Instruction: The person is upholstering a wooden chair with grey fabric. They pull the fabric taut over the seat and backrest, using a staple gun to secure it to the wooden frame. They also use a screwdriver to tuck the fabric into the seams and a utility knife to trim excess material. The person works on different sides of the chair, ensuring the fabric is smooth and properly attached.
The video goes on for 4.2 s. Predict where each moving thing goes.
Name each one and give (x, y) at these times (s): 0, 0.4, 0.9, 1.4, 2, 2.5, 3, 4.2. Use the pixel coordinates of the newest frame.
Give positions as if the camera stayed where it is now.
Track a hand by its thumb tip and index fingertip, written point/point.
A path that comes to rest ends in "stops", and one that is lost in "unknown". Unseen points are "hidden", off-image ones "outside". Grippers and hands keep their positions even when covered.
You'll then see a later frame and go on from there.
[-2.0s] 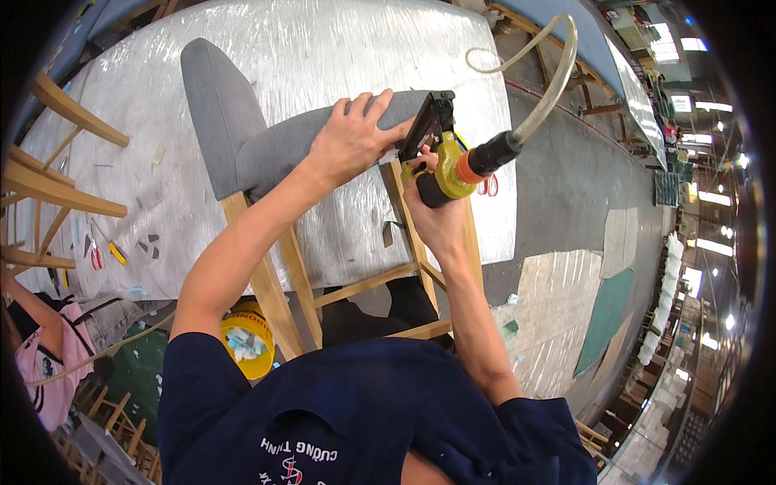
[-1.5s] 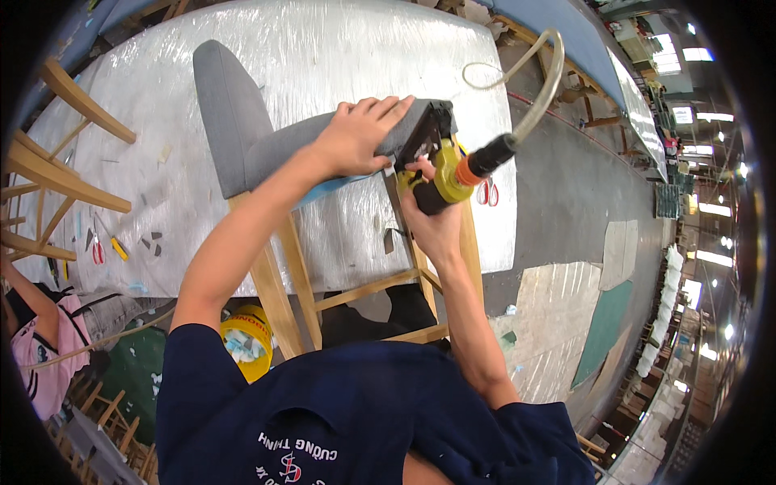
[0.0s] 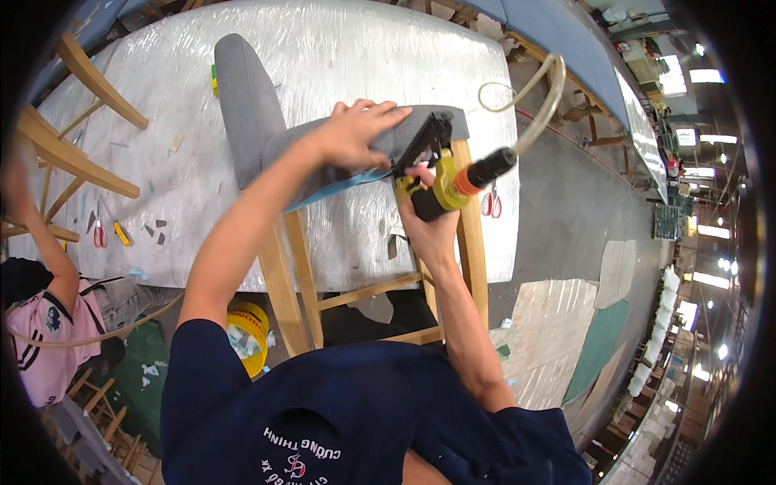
wooden chair with grey upholstery: (339, 164) (352, 157) (337, 153) (334, 152) (331, 161) (332, 154) (328, 153) (327, 148)
yellow and black pneumatic staple gun: (439, 178) (455, 191) (428, 168) (408, 167) (435, 188) (405, 178) (392, 177) (375, 175)
left hand: (383, 152)/(402, 114) (380, 114)/(393, 103) (380, 153)/(399, 128) (373, 148)/(399, 122) (365, 135)/(377, 110) (361, 157)/(379, 130) (355, 156)/(379, 129) (342, 161)/(355, 137)
right hand: (405, 197)/(412, 177) (420, 206)/(426, 185) (395, 191)/(398, 169) (377, 194)/(380, 174) (398, 209)/(403, 185) (370, 195)/(375, 179) (362, 199)/(366, 182) (348, 199)/(348, 181)

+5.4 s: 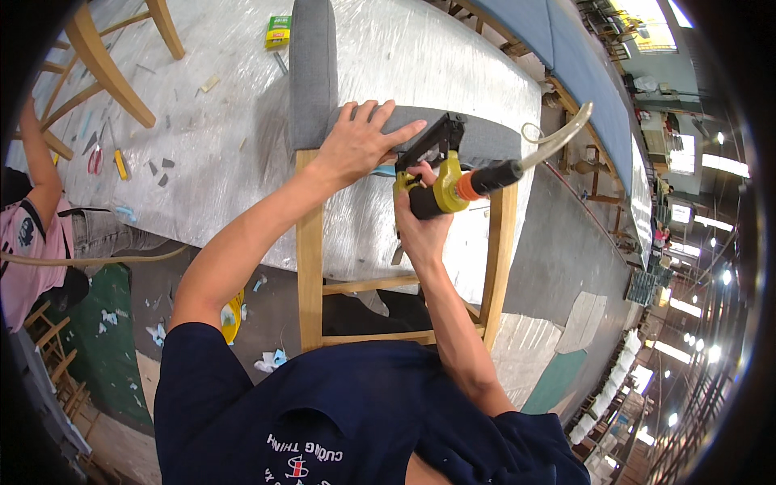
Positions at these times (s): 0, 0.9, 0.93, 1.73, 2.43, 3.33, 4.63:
wooden chair with grey upholstery: (394, 138) (389, 134) (390, 133) (383, 132) (390, 134) (376, 134) (372, 131)
yellow and black pneumatic staple gun: (439, 179) (441, 191) (443, 192) (414, 173) (429, 187) (397, 173) (395, 178)
left hand: (397, 150)/(424, 123) (377, 87)/(373, 70) (378, 92)/(368, 79) (377, 150)/(405, 123) (371, 107)/(353, 94) (356, 152)/(379, 109) (348, 150)/(365, 101)
right hand: (402, 192)/(411, 174) (405, 204)/(414, 184) (405, 205)/(414, 185) (381, 191)/(390, 172) (394, 207)/(402, 185) (364, 188)/(371, 172) (358, 197)/(365, 174)

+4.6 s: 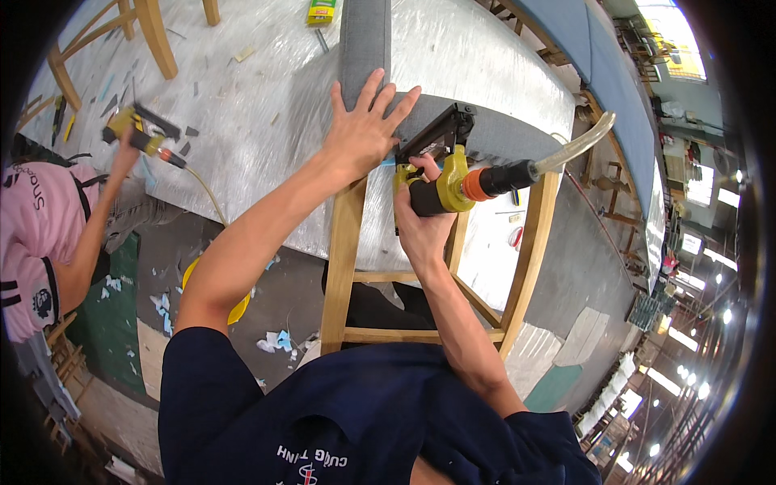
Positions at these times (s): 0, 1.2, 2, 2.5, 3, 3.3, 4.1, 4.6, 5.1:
wooden chair with grey upholstery: (422, 124) (425, 120) (415, 119) (450, 120) (437, 125) (442, 128) (442, 125) (432, 118) (432, 119)
yellow and black pneumatic staple gun: (444, 176) (464, 175) (437, 158) (425, 150) (494, 207) (585, 280) (479, 265) hidden hidden
left hand: (394, 139)/(420, 91) (396, 102)/(401, 70) (388, 129)/(402, 72) (365, 148)/(392, 96) (360, 153)/(382, 107) (367, 159)/(382, 113) (389, 142)/(391, 91) (400, 132)/(394, 79) (392, 128)/(399, 79)
right hand: (403, 190)/(413, 167) (417, 188)/(427, 165) (395, 177)/(405, 155) (387, 174)/(397, 153) (450, 213)/(467, 185) (574, 279)/(579, 255) (486, 240)/(479, 250) (559, 174)/(554, 169) (558, 171)/(561, 171)

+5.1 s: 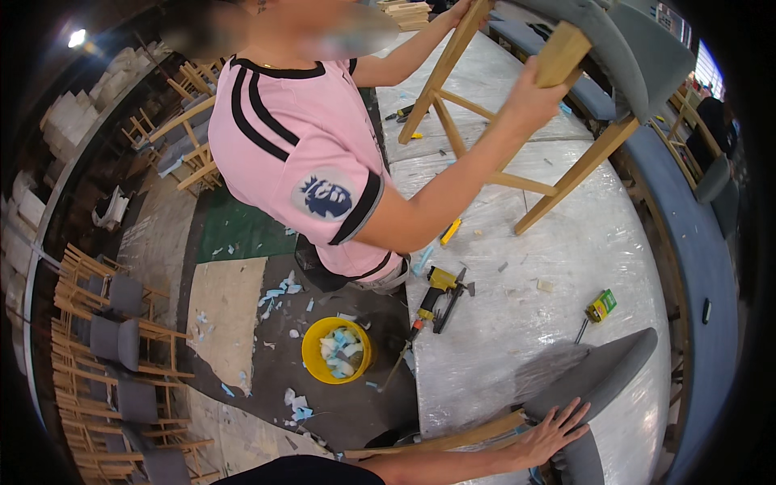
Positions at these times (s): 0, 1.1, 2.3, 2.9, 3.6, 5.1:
long yellow-handled screwdriver: outside outside outside outside hidden (616, 411)
left hand: (557, 439)/(590, 419) (553, 444)/(586, 422) (527, 438)/(567, 422) (523, 432)/(559, 403) (536, 440)/(565, 408) (537, 446)/(565, 413)
right hand: outside outside outside outside (647, 480)/(648, 474) (609, 409)/(614, 406)

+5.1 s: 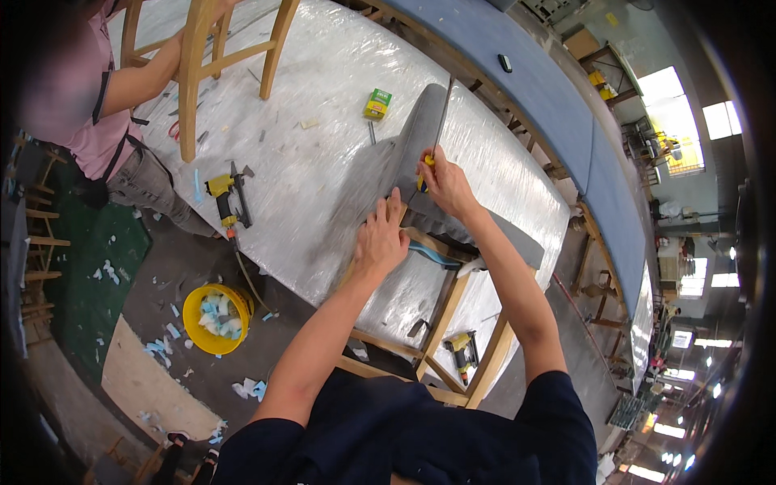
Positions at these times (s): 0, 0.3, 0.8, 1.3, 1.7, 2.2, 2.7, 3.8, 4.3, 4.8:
long yellow-handled screwdriver: (433, 152) (473, 124) (440, 145) (475, 115) (475, 116) (468, 153) (442, 173) (450, 133) (430, 164) (490, 154)
right hand: (425, 156)/(429, 152) (444, 126)/(446, 122) (429, 148)/(430, 149) (453, 122)/(454, 119) (451, 122)/(455, 118) (440, 154)/(446, 145) (429, 177)/(430, 170) (437, 137)/(440, 135) (421, 168)/(426, 162) (443, 163)/(445, 155)

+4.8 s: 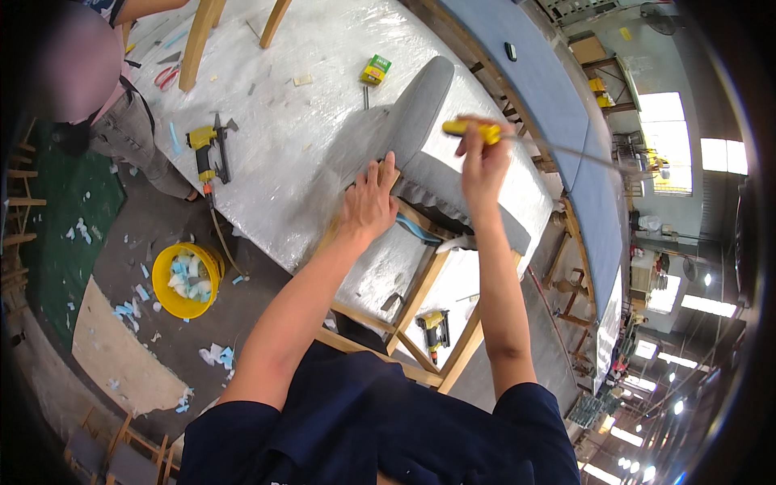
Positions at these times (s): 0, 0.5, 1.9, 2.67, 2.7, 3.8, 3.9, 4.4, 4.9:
wooden chair with grey upholstery: (443, 194) (440, 194) (444, 209) (458, 202) (461, 204) (589, 205) (632, 215) (571, 191) (573, 200)
long yellow-handled screwdriver: (503, 136) (474, 128) (478, 178) (465, 291) (465, 290) (529, 377) (538, 390) (538, 390) hidden
left hand: (389, 200)/(389, 155) (389, 200)/(389, 153) (392, 201)/(408, 162) (418, 165)/(422, 142) (432, 165)/(435, 144) (490, 85)/(460, 118) (548, 51)/(513, 82) (470, 82)/(466, 58) (630, 122)/(589, 26)
right hand: (452, 137)/(454, 130) (443, 134)/(446, 127) (450, 181)/(451, 175) (461, 295)/(455, 300) (464, 296)/(459, 300) (543, 337)/(571, 315) (567, 348)/(600, 331) (510, 295)/(524, 294) (581, 371)/(593, 352)

